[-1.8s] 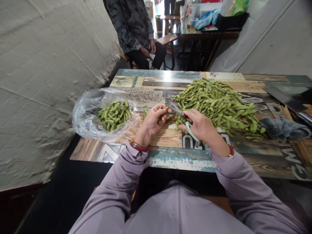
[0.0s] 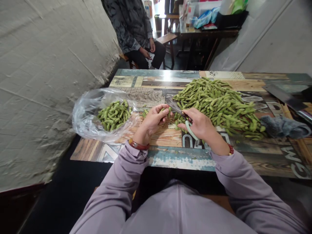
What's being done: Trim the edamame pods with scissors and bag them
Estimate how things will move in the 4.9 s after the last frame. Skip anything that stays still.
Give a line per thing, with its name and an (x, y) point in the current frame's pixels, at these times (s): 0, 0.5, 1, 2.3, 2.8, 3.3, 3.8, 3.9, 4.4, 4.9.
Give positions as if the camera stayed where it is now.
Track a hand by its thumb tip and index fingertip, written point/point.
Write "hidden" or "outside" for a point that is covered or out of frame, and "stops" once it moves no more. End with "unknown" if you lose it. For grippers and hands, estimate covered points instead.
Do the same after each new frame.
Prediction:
scissors with mint green handles: (184, 116) (182, 117) (182, 117) (182, 115) (183, 116) (183, 116) (191, 112) (192, 113) (202, 107) (204, 105)
handful of green edamame pods: (164, 111) (166, 114) (165, 114) (166, 115) (166, 113) (168, 111) (142, 110) (125, 107) hidden hidden
left hand: (173, 110)/(170, 111) (175, 113)/(175, 114) (176, 115)/(176, 115) (173, 111)/(168, 112) (173, 111)/(168, 113) (170, 109)/(165, 112) (147, 104)/(143, 103) (130, 99)/(128, 99) (161, 114)/(160, 113) (183, 123)/(188, 124)
right hand: (179, 124)/(180, 113) (177, 126)/(179, 115) (178, 126)/(178, 117) (178, 125)/(180, 113) (178, 125)/(179, 116) (179, 124)/(180, 116) (184, 117)/(186, 109) (184, 116)/(187, 109) (193, 108)/(194, 102) (195, 105)/(196, 100)

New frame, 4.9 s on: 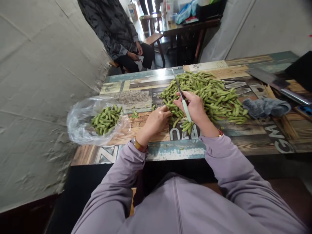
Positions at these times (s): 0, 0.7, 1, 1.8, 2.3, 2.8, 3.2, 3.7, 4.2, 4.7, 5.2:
scissors with mint green handles: (183, 99) (173, 106) (168, 110) (169, 112) (170, 114) (170, 109) (169, 110) (169, 110) (169, 112) (174, 107) (174, 108)
handful of green edamame pods: (169, 113) (154, 107) (153, 109) (153, 111) (154, 111) (151, 108) (155, 111) (155, 110) (151, 110) (153, 111) (158, 115)
left hand: (169, 119)/(174, 120) (158, 107)/(161, 105) (157, 106)/(157, 112) (159, 109)/(159, 114) (159, 111)/(159, 116) (152, 104)/(149, 105) (157, 106)/(154, 108) (158, 107)/(156, 109) (156, 105)/(153, 107) (157, 108)/(157, 112) (160, 119)/(161, 118)
right hand: (173, 100)/(175, 96) (166, 112)/(167, 105) (165, 121)/(164, 109) (165, 121)/(164, 112) (166, 121)/(166, 115) (165, 119)/(167, 108) (164, 121)/(165, 109) (163, 120)/(165, 109) (164, 119)/(165, 112) (167, 112)/(169, 105) (166, 113)/(169, 106)

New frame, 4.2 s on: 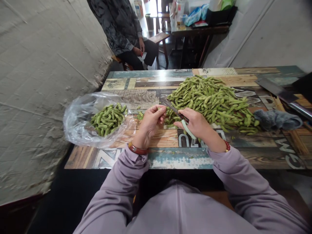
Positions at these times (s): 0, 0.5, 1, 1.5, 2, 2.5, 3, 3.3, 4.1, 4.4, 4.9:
scissors with mint green handles: (180, 116) (187, 112) (186, 113) (184, 113) (179, 116) (179, 117) (179, 117) (181, 114) (178, 116) (179, 116) (183, 114)
handful of green edamame pods: (163, 112) (163, 113) (167, 118) (161, 111) (163, 113) (163, 114) (164, 115) (161, 112) (165, 116) (164, 114) (161, 109)
left hand: (169, 107)/(164, 110) (167, 111)/(167, 115) (168, 123)/(169, 121) (170, 111)/(165, 110) (171, 113)/(169, 112) (173, 115)/(170, 115) (171, 114)/(168, 114) (168, 110)/(163, 110) (172, 113)/(168, 113) (170, 112)/(165, 112) (165, 108)/(165, 110)
right hand: (174, 124)/(175, 116) (179, 116)/(181, 108) (178, 117)/(180, 109) (177, 118)/(179, 110) (174, 127)/(175, 114) (173, 127)/(174, 116) (175, 125)/(175, 117) (175, 122)/(177, 112) (172, 127)/(174, 115) (173, 125)/(175, 117) (176, 119)/(178, 111)

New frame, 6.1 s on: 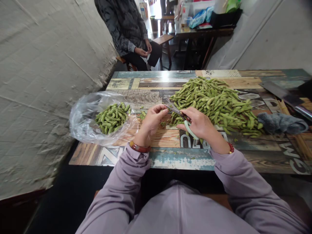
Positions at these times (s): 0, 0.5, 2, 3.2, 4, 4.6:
left hand: (172, 111)/(168, 111) (164, 106)/(165, 109) (175, 113)/(172, 114) (174, 114)/(171, 116) (172, 110)/(167, 112) (172, 110)/(166, 112)
right hand: (177, 125)/(179, 114) (180, 119)/(182, 110) (176, 127)/(177, 115) stops

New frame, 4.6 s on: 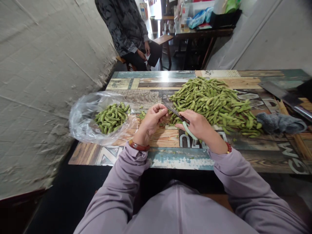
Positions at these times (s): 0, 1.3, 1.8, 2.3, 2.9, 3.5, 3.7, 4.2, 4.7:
handful of green edamame pods: (164, 113) (159, 106) (161, 107) (163, 108) (163, 112) stops
left hand: (171, 110)/(165, 112) (161, 108)/(161, 108) (166, 106)/(162, 106) (168, 105)/(168, 107) (173, 111)/(172, 111) (174, 112)/(172, 114) (174, 113)/(173, 114) (174, 113)/(172, 115) (170, 109)/(166, 110)
right hand: (176, 125)/(177, 117) (178, 119)/(180, 111) (177, 122)/(179, 113) (177, 121)/(179, 112) (176, 125)/(177, 115) (175, 127)/(176, 116) (175, 127)/(176, 116) (176, 126)/(176, 118) (177, 123)/(179, 113)

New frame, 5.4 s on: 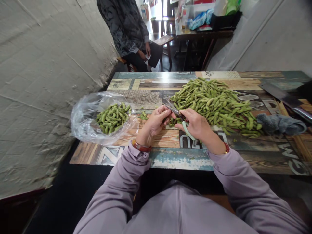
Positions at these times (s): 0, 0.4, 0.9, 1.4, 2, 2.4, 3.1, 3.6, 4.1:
scissors with mint green handles: (180, 116) (180, 116) (187, 113) (185, 113) (185, 114) (185, 113) (182, 115) (181, 116) (180, 117)
handful of green edamame pods: (167, 116) (168, 117) (158, 114) (170, 116) (167, 116) (167, 116) (163, 110) stops
left hand: (174, 110)/(172, 113) (174, 112)/(172, 114) (164, 106)/(161, 109) (173, 118)/(172, 118) (170, 119)/(167, 118) (167, 120)/(167, 119) (171, 109)/(168, 110) (173, 112)/(170, 113) (174, 112)/(170, 114)
right hand: (176, 124)/(177, 114) (176, 124)/(177, 116) (181, 117)/(183, 110) (181, 118)/(182, 110) (180, 119)/(181, 111) (180, 119)/(181, 111) (178, 123)/(179, 113) (177, 125)/(177, 114) (176, 125)/(176, 116)

